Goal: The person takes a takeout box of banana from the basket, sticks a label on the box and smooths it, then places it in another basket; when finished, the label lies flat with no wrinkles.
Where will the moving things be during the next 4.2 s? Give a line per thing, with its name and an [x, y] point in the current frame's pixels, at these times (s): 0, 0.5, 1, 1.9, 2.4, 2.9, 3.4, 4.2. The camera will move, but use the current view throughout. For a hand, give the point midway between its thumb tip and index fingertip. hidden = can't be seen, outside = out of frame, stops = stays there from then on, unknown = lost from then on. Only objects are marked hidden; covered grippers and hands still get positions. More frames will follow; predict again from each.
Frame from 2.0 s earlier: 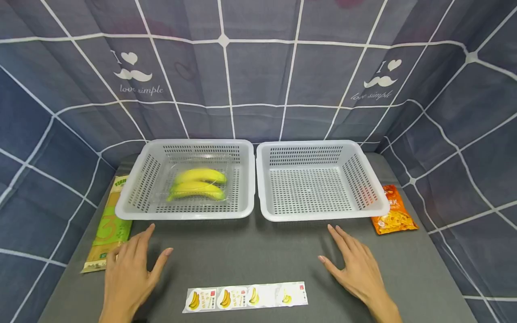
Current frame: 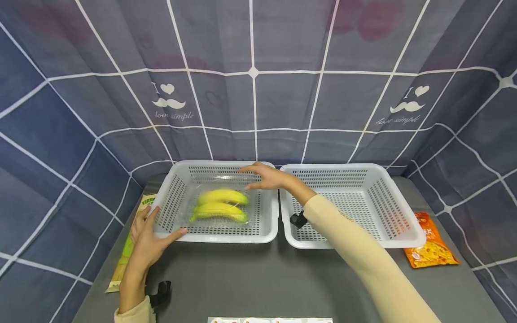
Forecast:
clear plastic box of bananas: [221, 204] [221, 204] [222, 202] [225, 198] [228, 198] [234, 200] [238, 204] [246, 231]
right hand: [239, 181] [238, 186] [237, 185] [240, 178] [250, 174] [261, 176] [268, 178] [279, 200]

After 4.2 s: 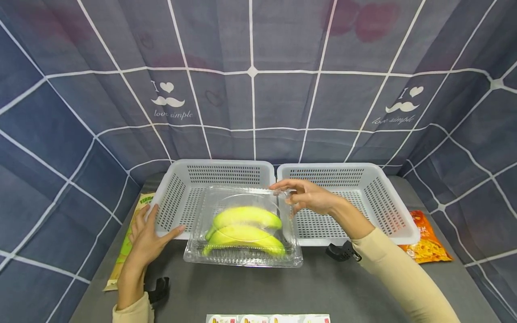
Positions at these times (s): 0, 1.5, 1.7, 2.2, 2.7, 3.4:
clear plastic box of bananas: [245, 228] [269, 292] [270, 290] [269, 287] stops
right hand: [277, 197] [303, 271] [303, 265] [302, 262] [301, 259] [300, 258]

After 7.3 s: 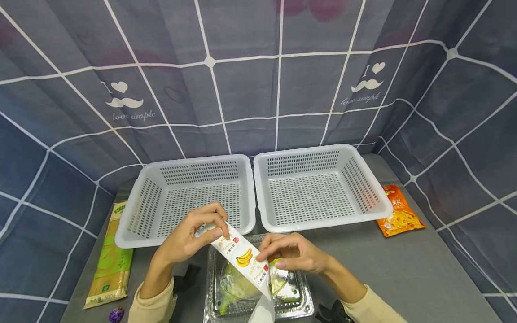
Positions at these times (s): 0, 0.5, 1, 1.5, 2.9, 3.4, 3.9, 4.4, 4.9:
white strip of banana labels: [257, 272] [268, 232] [271, 219] [275, 223] [270, 220] [266, 218] [265, 220] [268, 218] [264, 215]
banana sticker label: hidden [271, 246] [277, 232] [278, 235] [275, 235] [269, 232] [270, 236] [277, 233] [276, 229]
left hand: [222, 235] [232, 232] [258, 251] [262, 248] [262, 246] [256, 241] [263, 250] stops
right hand: [264, 266] [273, 226] [277, 216] [277, 220] [271, 223] stops

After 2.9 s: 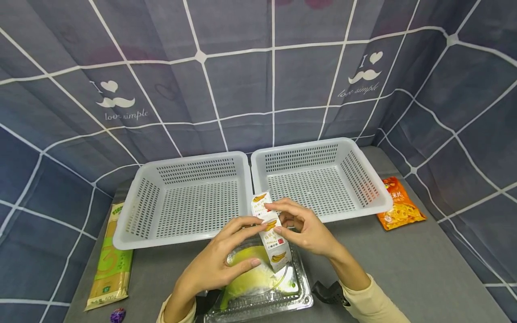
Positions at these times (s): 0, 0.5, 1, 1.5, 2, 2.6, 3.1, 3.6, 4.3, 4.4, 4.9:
white strip of banana labels: [267, 218] [264, 216] [263, 218] [266, 217] [262, 214] [261, 213] [276, 207] [272, 208] stops
banana sticker label: [273, 233] [268, 230] [269, 235] [276, 231] [275, 228] [272, 229] [247, 249] [250, 270] stops
left hand: [260, 246] [254, 241] [261, 249] [261, 249] [260, 246] [255, 246] [225, 257] [241, 275] [247, 274] [247, 279] [245, 291]
right hand: [269, 222] [268, 223] [266, 225] [267, 222] [266, 222] [266, 222] [279, 211] stops

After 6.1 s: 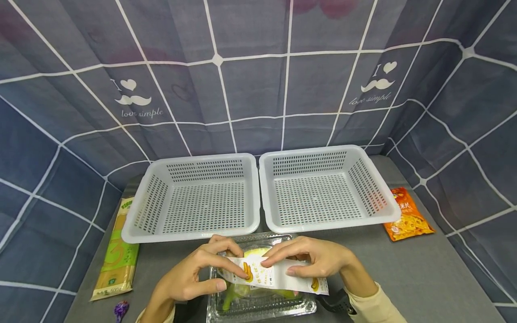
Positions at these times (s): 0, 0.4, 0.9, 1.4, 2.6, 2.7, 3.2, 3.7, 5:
clear plastic box of bananas: [261, 276] [261, 276] [261, 276] [261, 276] [261, 276] [259, 274] [260, 274] [262, 275] [281, 233]
white strip of banana labels: [269, 274] [258, 274] [251, 315] [250, 322] [280, 313] stops
banana sticker label: hidden hidden [256, 271] [256, 271] [256, 271] [257, 271] [257, 272] [259, 273] [276, 226]
left hand: [233, 283] [221, 290] outside outside [216, 259] [217, 260] [220, 262] [222, 267] [232, 224]
right hand: [274, 272] [280, 260] [290, 254] [286, 253] [359, 201] stops

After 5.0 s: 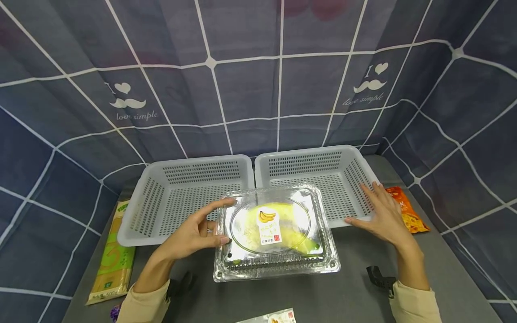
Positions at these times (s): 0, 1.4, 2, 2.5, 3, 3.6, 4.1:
clear plastic box of bananas: [274, 231] [309, 179] [308, 184] [308, 184] [309, 190] [313, 193] [313, 193]
banana sticker label: [269, 225] [310, 173] [312, 178] [311, 179] [310, 184] stops
left hand: [227, 224] [282, 169] [289, 173] [287, 179] [286, 186] [286, 190] unknown

